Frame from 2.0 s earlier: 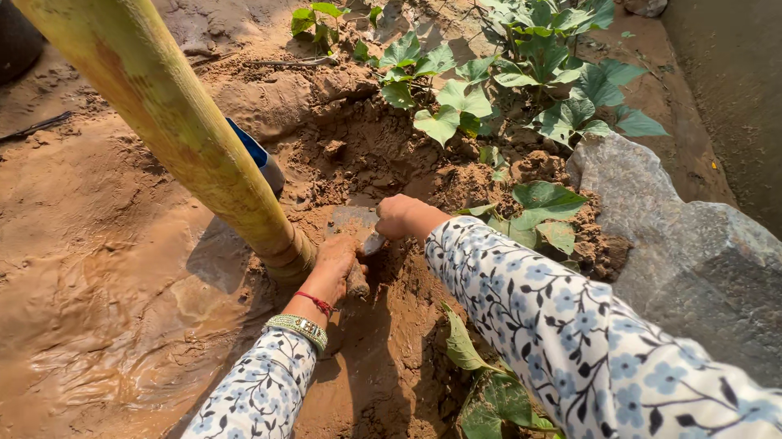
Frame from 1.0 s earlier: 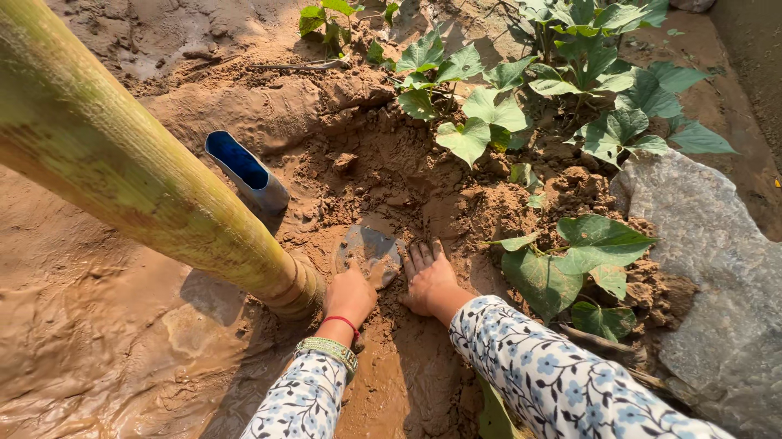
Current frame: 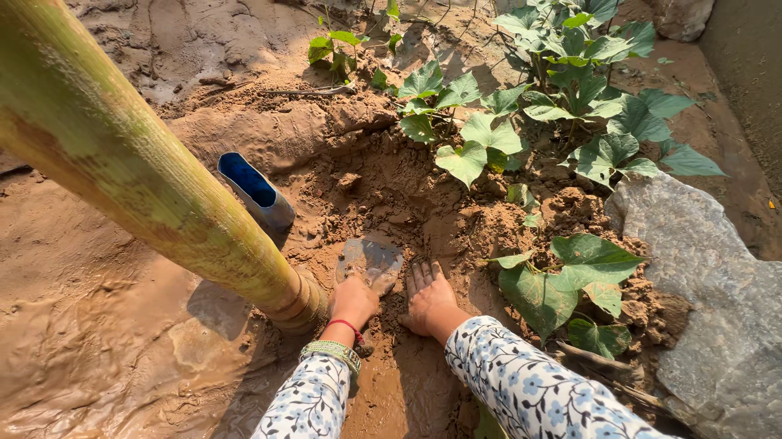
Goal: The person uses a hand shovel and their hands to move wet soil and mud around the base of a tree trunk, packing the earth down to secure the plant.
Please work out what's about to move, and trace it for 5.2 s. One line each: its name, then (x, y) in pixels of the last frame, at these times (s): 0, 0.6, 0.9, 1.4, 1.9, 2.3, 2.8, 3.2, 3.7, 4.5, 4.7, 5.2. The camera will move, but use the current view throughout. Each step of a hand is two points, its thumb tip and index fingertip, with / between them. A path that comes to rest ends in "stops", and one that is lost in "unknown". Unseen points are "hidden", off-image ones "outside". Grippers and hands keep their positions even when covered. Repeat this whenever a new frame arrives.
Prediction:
metal hand shovel with wooden handle: (368, 270) (367, 270) (368, 266) (363, 261) (362, 270) (367, 281) (367, 292) (367, 290) (362, 273) (378, 275) (374, 272) (369, 275)
left hand: (379, 284)/(362, 288) (364, 299)/(357, 275) (365, 287)/(360, 277) (369, 274)/(366, 274) (365, 281)/(359, 283) (365, 301)/(367, 286) (368, 315)/(368, 300) (364, 315)/(364, 304) (363, 295)/(363, 282) (382, 284)/(372, 295) (370, 290)/(366, 291) (367, 295)/(366, 286)
right hand: (399, 318)/(410, 275) (401, 316)/(411, 274) (401, 313)/(411, 273) (399, 317)/(409, 272) (402, 321)/(412, 274) (405, 322)/(413, 277) (407, 333)/(414, 285) (407, 335)/(415, 285) (409, 334)/(414, 285) (406, 332)/(414, 294) (409, 332)/(418, 298) (409, 334)/(418, 299)

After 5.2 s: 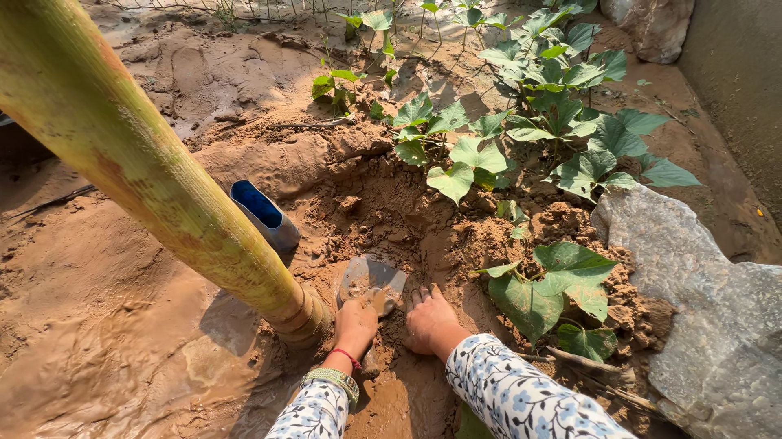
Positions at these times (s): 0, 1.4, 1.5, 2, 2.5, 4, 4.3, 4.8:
left hand: (368, 309)/(367, 301) (382, 295)/(355, 296) (382, 295)/(355, 297) (382, 294)/(356, 296) (382, 293)/(358, 299) (369, 315)/(359, 309) (369, 323)/(355, 312) (366, 329)/(350, 310)
right hand: (407, 344)/(416, 312) (407, 341)/(414, 306) (407, 341)/(416, 310) (407, 339)/(415, 306) (406, 341)/(414, 307) (412, 316)/(430, 271) (417, 321)/(431, 278) (416, 324)/(431, 281)

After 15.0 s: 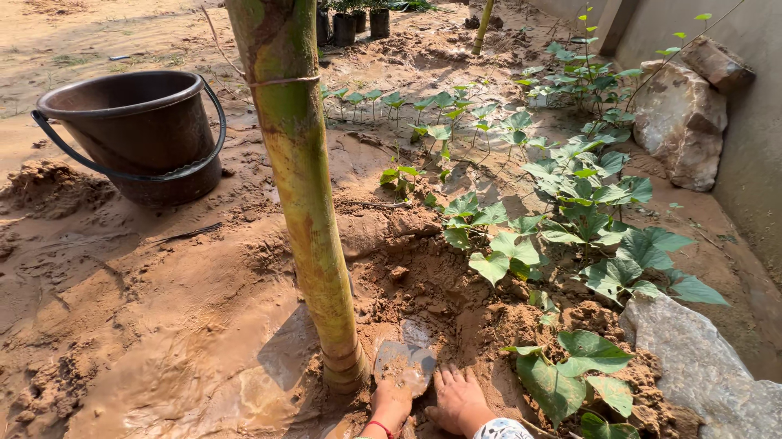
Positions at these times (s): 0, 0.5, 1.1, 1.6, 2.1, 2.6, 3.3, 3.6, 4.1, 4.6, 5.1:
right hand: (425, 412)/(437, 370) (432, 416)/(442, 384) (438, 414)/(445, 394) (441, 418)/(447, 391) (441, 417)/(445, 387) (444, 418)/(444, 385) (445, 423)/(443, 394) (448, 421)/(445, 392) (430, 426)/(438, 379) (439, 425)/(442, 387) (440, 422)/(450, 387)

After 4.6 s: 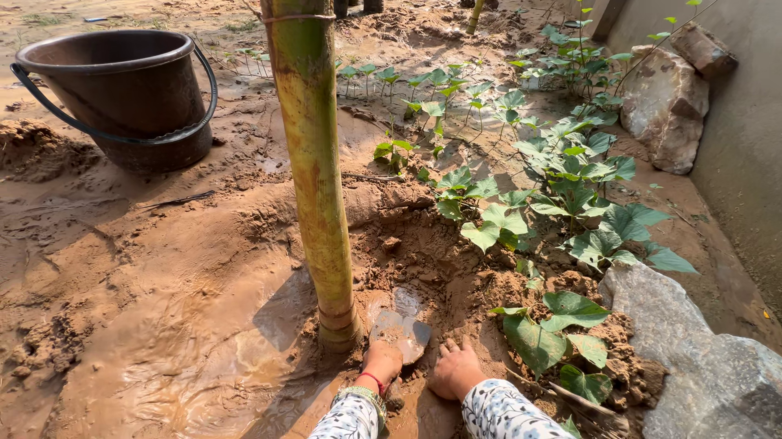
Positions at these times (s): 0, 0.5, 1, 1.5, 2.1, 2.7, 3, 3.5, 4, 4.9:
metal hand shovel with wooden handle: (396, 339) (391, 333) (389, 324) stops
left hand: (398, 344)/(392, 345) (391, 345)/(384, 344) (413, 315)/(414, 306) (426, 363)/(409, 355) (421, 368)/(403, 347) (418, 377)/(402, 384) (409, 377)/(401, 364) (410, 376)/(397, 365) (397, 378)/(388, 359) (383, 395)/(392, 371)
right hand: (429, 376)/(433, 345) (430, 372)/(440, 343) (426, 324)/(423, 293) (435, 360)/(440, 335) (425, 380)/(425, 350) (424, 399)/(431, 397) (409, 388)/(412, 362) (406, 399)/(409, 381) (387, 402)/(395, 376) (368, 413)/(377, 377)

